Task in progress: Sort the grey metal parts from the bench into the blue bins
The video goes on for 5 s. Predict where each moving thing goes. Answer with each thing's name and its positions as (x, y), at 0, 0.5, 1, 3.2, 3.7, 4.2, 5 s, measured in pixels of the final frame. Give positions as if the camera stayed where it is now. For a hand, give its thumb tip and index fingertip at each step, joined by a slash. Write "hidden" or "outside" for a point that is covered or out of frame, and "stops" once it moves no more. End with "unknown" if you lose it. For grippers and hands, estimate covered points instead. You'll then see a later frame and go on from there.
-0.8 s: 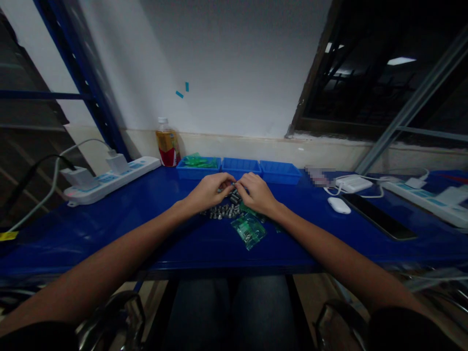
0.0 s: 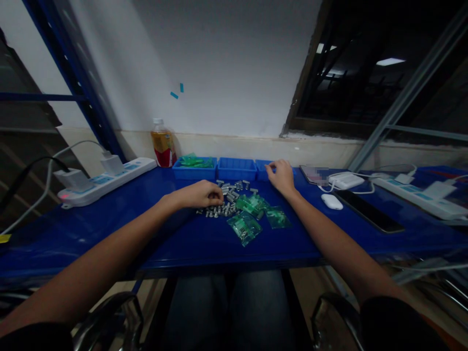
small grey metal part: hidden (226, 202) (227, 184) hidden hidden hidden hidden
left hand: (221, 203)/(222, 206) (224, 204)/(229, 206) (228, 185)/(223, 185) unknown
right hand: (267, 166)/(267, 169) (260, 169)/(262, 171) (229, 190)/(226, 183) (263, 168)/(266, 172) (255, 166)/(256, 167) (220, 204)/(221, 206) (226, 174)/(227, 178)

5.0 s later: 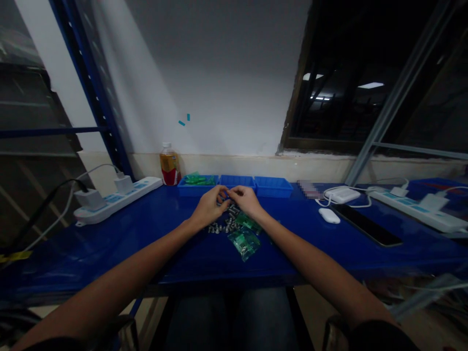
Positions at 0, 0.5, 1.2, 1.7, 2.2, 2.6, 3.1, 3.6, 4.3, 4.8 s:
small grey metal part: (227, 193) (226, 191) (226, 191) (226, 191) (225, 191) (248, 180) hidden hidden hidden hidden
small grey metal part: hidden hidden hidden hidden hidden hidden hidden (223, 211) (223, 197) (226, 196)
left hand: (228, 201)/(228, 192) (224, 193)/(225, 193) (225, 195)/(227, 194) (225, 193)/(225, 196) (225, 194)/(226, 195) (225, 201)/(227, 202) (224, 215)/(221, 216) (221, 215)/(220, 215) (220, 201)/(226, 193) (224, 200)/(226, 196)
right hand: (227, 191)/(228, 195) (227, 195)/(224, 191) (229, 192)/(226, 196) (228, 193)/(227, 196) (228, 194)/(226, 191) (249, 182)/(248, 184) (265, 183)/(266, 185) (262, 183)/(263, 187) (226, 205)/(225, 201) (228, 198)/(228, 200)

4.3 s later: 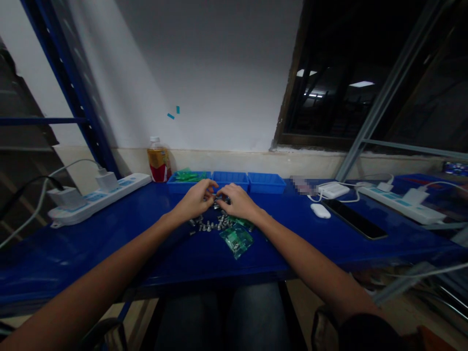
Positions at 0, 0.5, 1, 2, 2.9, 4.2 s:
left hand: (212, 199)/(218, 190) (216, 198)/(218, 194) (215, 195)/(216, 197) (218, 195)/(218, 196) (218, 195)/(219, 192) (212, 201)/(213, 203)
right hand: (218, 203)/(217, 199) (220, 196)/(220, 197) (219, 196)/(218, 194) (220, 193)/(220, 195) (222, 192)/(221, 195) (253, 181)/(255, 184)

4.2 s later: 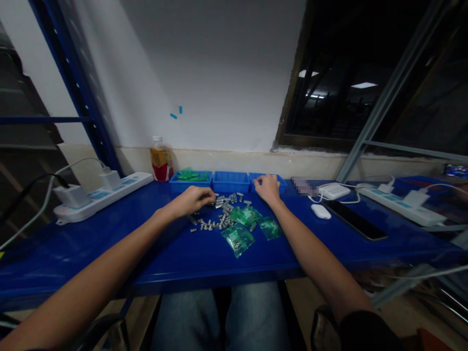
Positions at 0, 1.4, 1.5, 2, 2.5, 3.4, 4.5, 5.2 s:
small grey metal part: (215, 198) (218, 189) (221, 187) (259, 181) hidden hidden hidden hidden
small grey metal part: hidden hidden hidden hidden (215, 197) (217, 193) (238, 180) hidden
left hand: (214, 200)/(215, 202) (217, 190)/(219, 194) (215, 197)/(216, 199) (204, 210)/(207, 211) (217, 198)/(213, 196) (217, 193)/(217, 199) (213, 214)/(216, 213) (214, 217)/(216, 218)
right hand: (255, 180)/(256, 183) (220, 192)/(218, 191) (225, 189)/(225, 190) (259, 181)/(258, 183) (219, 201)/(217, 198) (220, 197)/(219, 195) (238, 181)/(238, 184) (251, 180)/(253, 184)

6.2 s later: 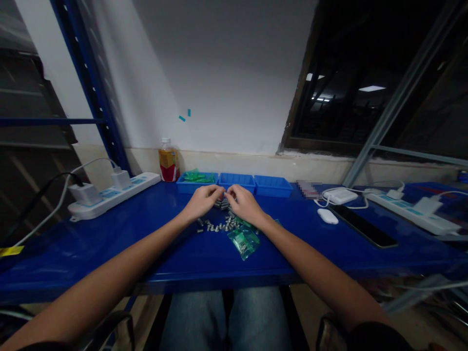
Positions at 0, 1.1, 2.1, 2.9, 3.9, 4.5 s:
small grey metal part: (224, 192) (263, 181) hidden hidden hidden hidden
small grey metal part: hidden hidden (226, 194) (246, 184) hidden hidden
small grey metal part: hidden hidden hidden hidden (219, 201) (243, 186)
left hand: (225, 191)/(225, 196) (213, 208)/(217, 207) (224, 193)/(222, 202) (210, 202)/(214, 199) (221, 204)/(222, 202) (219, 199)/(227, 199)
right hand: (226, 195)/(227, 198) (261, 182)/(260, 183) (228, 194)/(229, 200) (247, 186)/(247, 187) (254, 185)/(254, 183) (242, 187)/(241, 187)

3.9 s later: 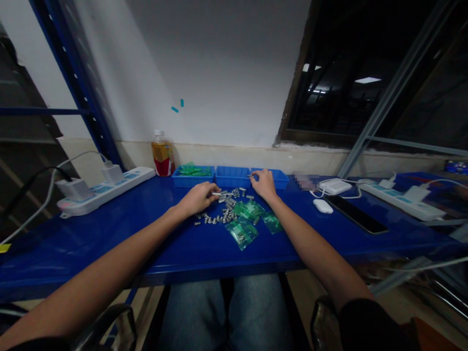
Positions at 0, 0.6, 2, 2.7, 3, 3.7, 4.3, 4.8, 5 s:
small grey metal part: (216, 194) (240, 178) hidden hidden hidden hidden hidden hidden hidden
small grey metal part: hidden hidden hidden (208, 202) (213, 196) (221, 188) (222, 186) (250, 175) hidden
left hand: (218, 197)/(219, 195) (216, 192)/(224, 191) (199, 203)/(194, 202) (207, 205)/(208, 205) (210, 199)/(210, 196) (221, 190)/(222, 184) (221, 188)/(221, 185) (218, 204)/(216, 203) (216, 202)/(214, 197)
right hand: (251, 177)/(251, 175) (239, 179)/(238, 180) (245, 178)/(245, 177) (255, 180)/(250, 175) (255, 182)/(249, 176) (223, 188)/(224, 190) (225, 185)/(225, 189) (250, 178)/(249, 176) (248, 177)/(248, 175)

